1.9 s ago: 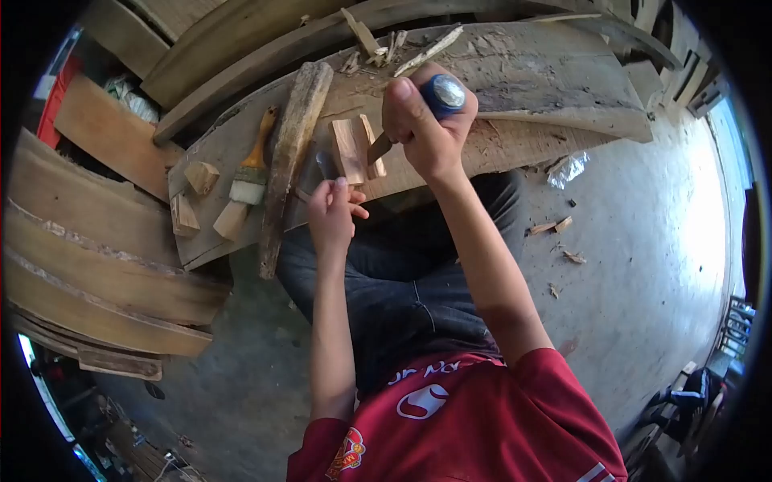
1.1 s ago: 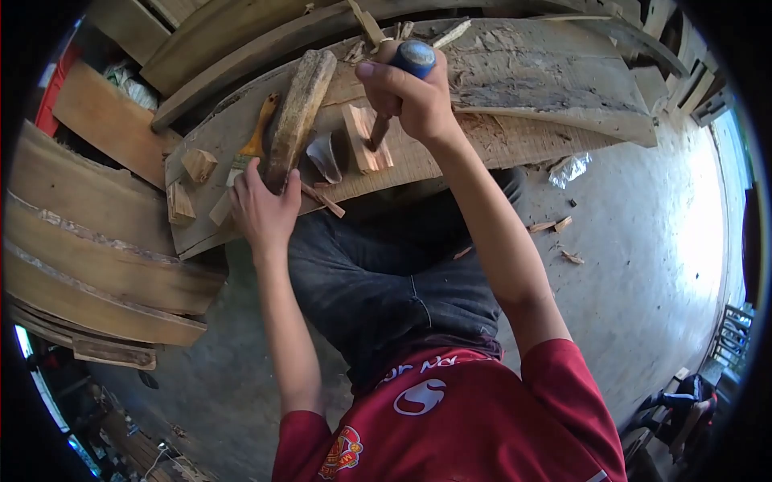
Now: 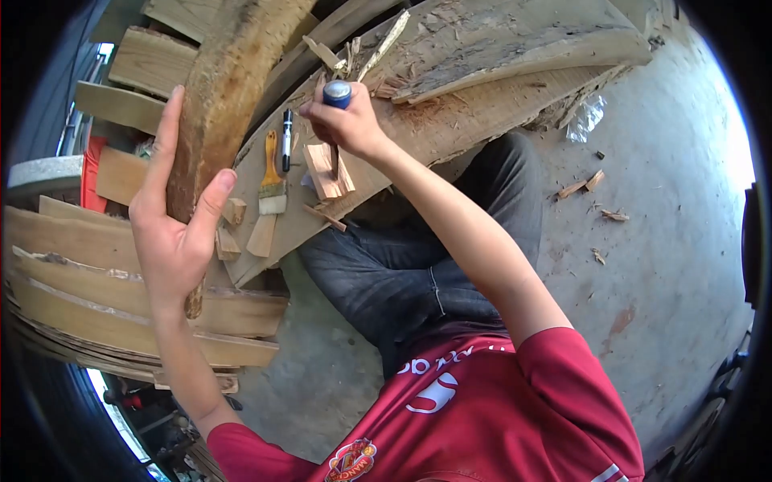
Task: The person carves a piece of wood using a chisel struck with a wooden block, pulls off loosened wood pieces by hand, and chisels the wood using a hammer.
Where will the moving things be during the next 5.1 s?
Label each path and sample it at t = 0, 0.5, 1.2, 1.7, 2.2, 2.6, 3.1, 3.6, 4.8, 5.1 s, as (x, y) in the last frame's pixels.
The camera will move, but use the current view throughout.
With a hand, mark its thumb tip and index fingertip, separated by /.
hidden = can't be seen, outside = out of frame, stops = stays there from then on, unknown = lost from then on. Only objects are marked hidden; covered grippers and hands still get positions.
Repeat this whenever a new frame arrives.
blue-handled chisel: (335, 120) (312, 123) (318, 144) (299, 158) (294, 164) (289, 154) (282, 155) (265, 146) (299, 160) (281, 179)
long wooden club mallet: (215, 133) (255, 141) (218, 161) (198, 218) (206, 230) (245, 234) (257, 237) (263, 236) (306, 234) (311, 244)
reddish carved wood block: (328, 170) (328, 170) (328, 170) (328, 170) (328, 170) (301, 192) (313, 188) (321, 215) stops
left hand: (222, 168)/(183, 90) (247, 197)/(233, 107) (226, 242)/(188, 163) (221, 265)/(179, 234) (228, 265)/(190, 233) (263, 258)/(229, 232) (277, 267)/(241, 243) (285, 266)/(254, 249) (323, 244)/(293, 232) (322, 242)/(291, 232)
right hand: (299, 108)/(319, 121) (275, 127)/(281, 124) (283, 138)/(298, 151) (264, 152)/(282, 167) (263, 152)/(279, 168) (255, 160)/(270, 164) (253, 181)/(274, 177) (239, 174)/(260, 168) (266, 180)/(287, 178) (251, 196)/(277, 191)

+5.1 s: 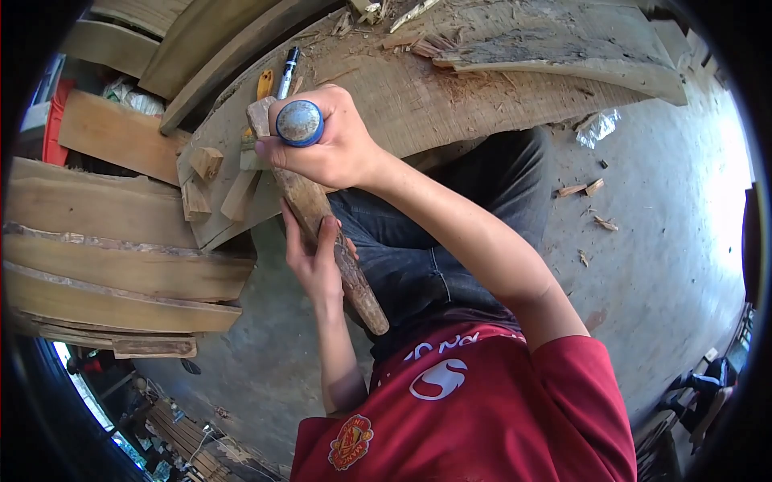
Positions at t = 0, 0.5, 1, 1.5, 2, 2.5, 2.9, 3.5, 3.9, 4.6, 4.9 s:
blue-handled chisel: (304, 133) (289, 137) (285, 129) (254, 152) (252, 156) (342, 165) (404, 131) (392, 161) (313, 196) (263, 141) (260, 145)
long wooden club mallet: (314, 217) (178, 209) (130, 237) (161, 229) (185, 241) (240, 253) (257, 263) (283, 242) (291, 243) (288, 255) (252, 258)
reddish carved wood block: (325, 180) (325, 180) (325, 180) (325, 180) (325, 180) (322, 158) (320, 142) (308, 173) (308, 173) (292, 157) (296, 147)
left hand: (330, 217)/(285, 197) (225, 265)/(157, 233) (178, 331)/(83, 286) (203, 331)/(129, 279) (207, 314)/(145, 264) (267, 283)/(223, 261) (281, 289)/(244, 272) (309, 274)/(268, 252) (316, 273)/(274, 250) (313, 286)/(271, 260) (283, 301)/(237, 273)
right hand: (255, 152)/(295, 149) (244, 157)/(273, 155) (246, 151)/(272, 149) (225, 176)/(243, 167) (213, 182)/(236, 173) (273, 196)/(297, 172) (362, 158)/(347, 144) (395, 155)/(407, 130) (302, 230)/(325, 210) (248, 157)/(260, 155) (226, 171)/(250, 166)

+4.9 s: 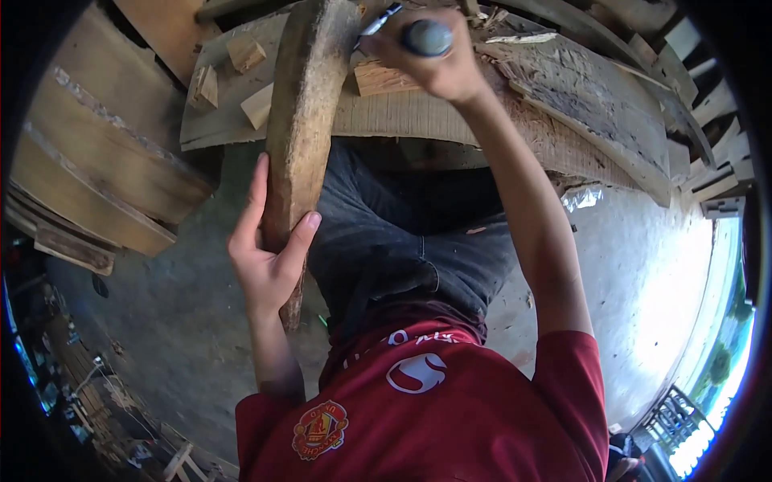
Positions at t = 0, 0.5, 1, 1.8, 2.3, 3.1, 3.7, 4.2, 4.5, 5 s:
blue-handled chisel: (415, 46) (391, 35) (391, 30) (391, 28) (390, 15) outside (408, 21) (411, 20) (413, 23) (404, 18)
long wooden club mallet: (298, 151) (183, 83) (42, 137) (172, 84) (125, 54) (223, 8) (192, 4) (281, 24) (284, 23) (248, 4)
left hand: (310, 214)/(266, 161) (214, 183)/(115, 126) unknown
right hand: (361, 44)/(381, 57) (345, 40)/(372, 46) (348, 32)/(386, 41) (351, 19)/(373, 31) (351, 14)/(364, 15) outside outside outside outside outside

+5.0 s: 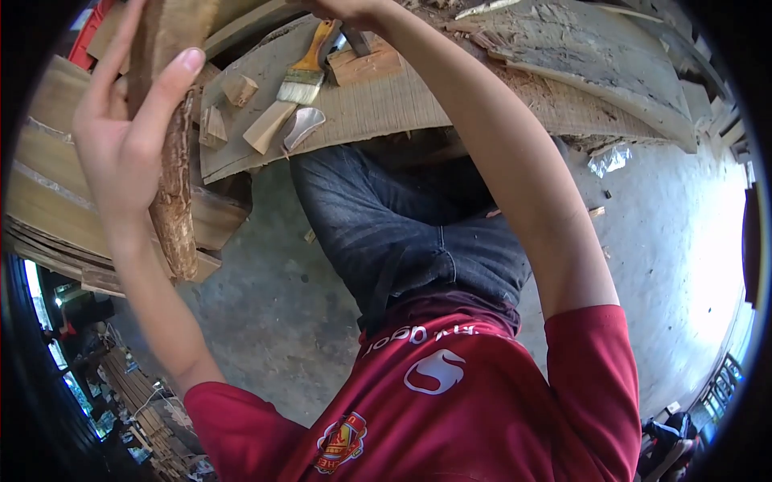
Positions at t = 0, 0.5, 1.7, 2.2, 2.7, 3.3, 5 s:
blue-handled chisel: (347, 23) (349, 1) (372, 3) (398, 25) (365, 14) (363, 11) (365, 2)
long wooden club mallet: (165, 90) (239, 80) (289, 89) (289, 89) (289, 89) (290, 93) (223, 76)
left hand: (188, 51)/outside (246, 96)/(222, 64) (357, 80)/(346, 47) (357, 78)/(346, 44) (356, 80)/(348, 44) (311, 52)/(287, 37) (278, 8)/outside
right hand: outside outside/(332, 5) outside (368, 24)/(379, 30) (333, 6)/(353, 12) (325, 3)/(351, 10) outside

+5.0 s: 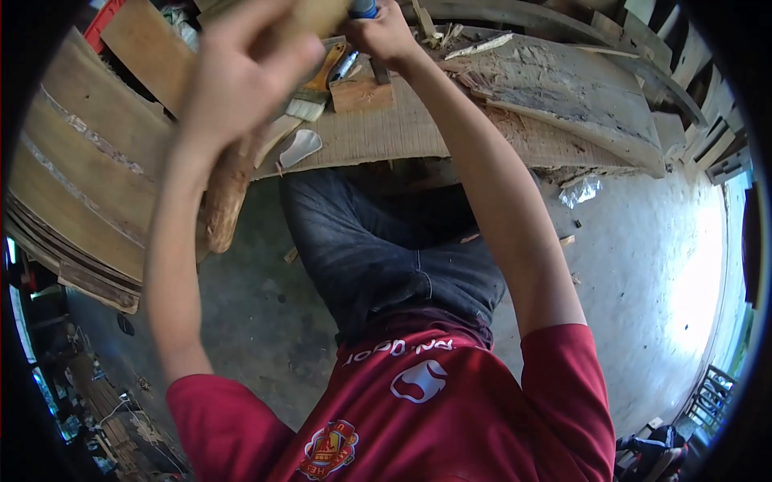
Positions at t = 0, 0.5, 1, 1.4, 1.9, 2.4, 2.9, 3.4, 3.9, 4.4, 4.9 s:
blue-handled chisel: (372, 39) (373, 36) (395, 25) (465, 54) (427, 73) (427, 55) (422, 17) (437, 35) (420, 35) (417, 32) (411, 36)
long wooden club mallet: (259, 84) (233, 77) (267, 79) (286, 150) (356, 147) (358, 138) stops
reddish carved wood block: (362, 95) (362, 95) (362, 95) (362, 95) (376, 85) (369, 41) (386, 72) (393, 76) (393, 89) stops
left hand: (320, 37)/outside outside (285, 87)/(253, 32) (309, 172)/(271, 135) (345, 166)/(360, 121) (362, 53)/(377, 72) (376, 84)/(370, 100) (382, 82)/(385, 100) stops
right hand: (340, 32)/(332, 30) (340, 27)/(354, 32) outside/(379, 5) (435, 40)/(440, 48) (369, 68)/(386, 62) (378, 41)/(404, 46) outside/(400, 1) (407, 0)/(418, 26) (378, 16)/(397, 34) (371, 19)/(388, 35) (363, 30)/(385, 40)

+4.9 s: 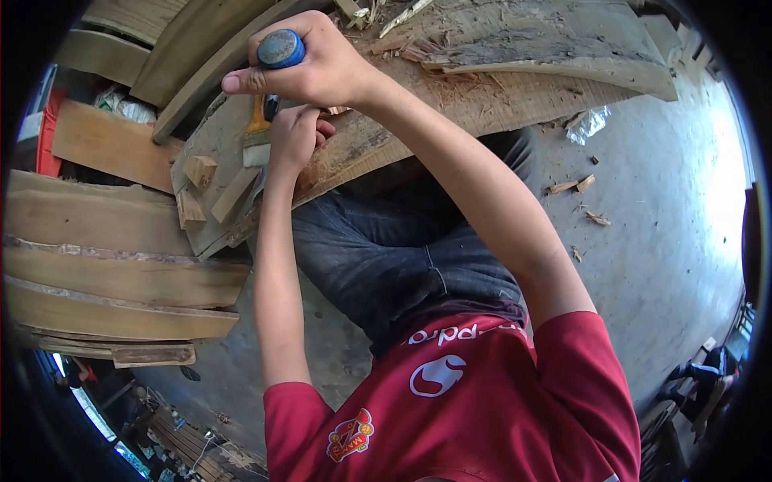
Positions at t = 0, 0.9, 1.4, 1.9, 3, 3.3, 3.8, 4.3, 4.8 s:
blue-handled chisel: (292, 65) (280, 80) (282, 79) (289, 75) (344, 37) (340, 39) (305, 54) (323, 41) (396, 130)
long wooden club mallet: (316, 175) (150, 214) (100, 238) (215, 174) (297, 174) (302, 170) (304, 173) (289, 177) (260, 248)
reddish carved wood block: (333, 108) (360, 75) (360, 75) (360, 75) (360, 75) (360, 75) (360, 75) (360, 75) (307, 138)
left hand: (318, 99)/(330, 116) (160, 229)/(120, 191) (102, 234)/(60, 181) (228, 165)/(170, 125) (305, 126)/(287, 116) (312, 122)/(292, 106) (315, 123)/(292, 104) (293, 143)/(262, 124) (257, 232)/(229, 208)
right hand: (225, 103)/(267, 84) (221, 111)/(264, 99) (235, 101)/(248, 94) (241, 97)/(258, 89) (290, 32)/(320, 46) (288, 39)/(318, 49) (265, 60)/(288, 59) (273, 40)/(297, 39) (352, 151)/(338, 135)

